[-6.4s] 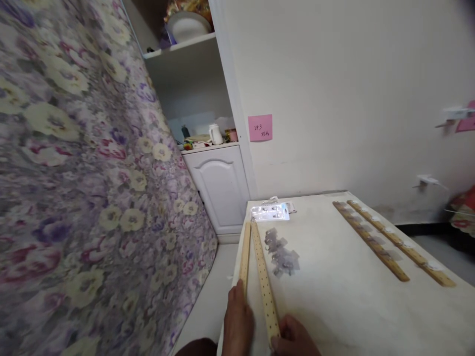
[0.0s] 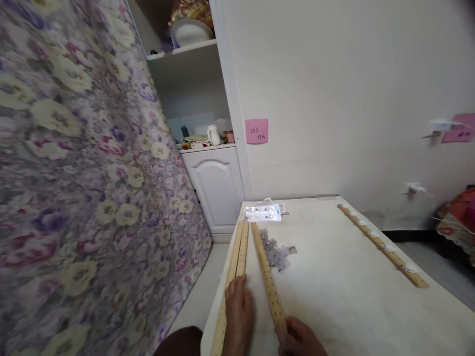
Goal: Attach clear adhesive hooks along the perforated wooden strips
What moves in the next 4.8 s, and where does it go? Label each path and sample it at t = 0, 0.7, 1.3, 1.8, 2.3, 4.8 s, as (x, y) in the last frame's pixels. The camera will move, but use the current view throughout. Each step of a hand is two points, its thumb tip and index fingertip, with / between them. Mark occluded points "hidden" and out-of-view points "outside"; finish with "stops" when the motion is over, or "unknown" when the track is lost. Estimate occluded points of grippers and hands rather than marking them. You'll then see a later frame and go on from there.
perforated wooden strip: (268, 277) (249, 271) stops
perforated wooden strip: (380, 244) (380, 244) (380, 244) (380, 244) (380, 244) (372, 229)
bunch of whitish adhesive hooks: (381, 241) (381, 241) (381, 241) (381, 241) (381, 241) (374, 228)
left hand: (246, 291)/(247, 277) (235, 302)/(236, 290) (241, 300)/(242, 289) (255, 248)/(259, 240) (257, 241)/(259, 241) unknown
right hand: (270, 330)/(277, 336) (244, 322)/(246, 327) (292, 319)/(294, 325) (340, 300)/(339, 307) (343, 296)/(341, 306) (398, 260)/(404, 261)

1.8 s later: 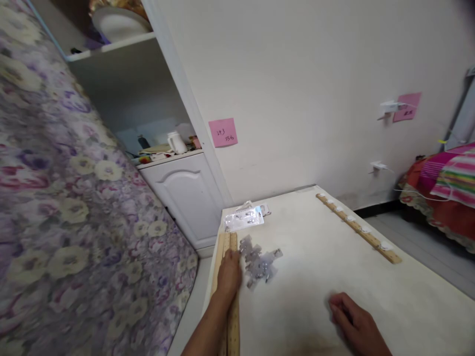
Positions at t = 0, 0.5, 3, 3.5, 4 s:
perforated wooden strip: (357, 226) (357, 226) (348, 217) (343, 220) (322, 249)
bunch of whitish adhesive hooks: (358, 224) (358, 224) (351, 216) (345, 219) (324, 246)
right hand: (329, 307)/(330, 314) (331, 303)/(332, 313) (376, 246)/(381, 245) (363, 250)/(368, 249) (347, 299)/(350, 299)

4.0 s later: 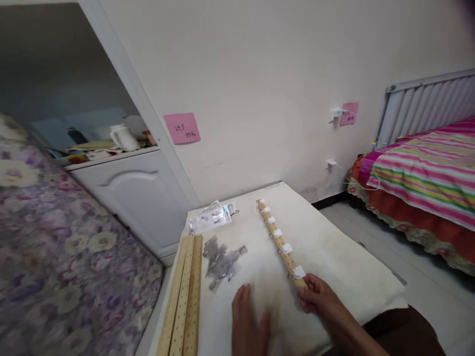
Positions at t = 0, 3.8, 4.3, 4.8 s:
perforated wooden strip: (281, 244) hidden hidden (238, 315)
bunch of whitish adhesive hooks: (283, 241) (251, 287) (248, 288) (247, 294)
left hand: (258, 310)/(247, 287) (254, 298)/(245, 276) (243, 301)/(238, 279) (223, 344)/(223, 326)

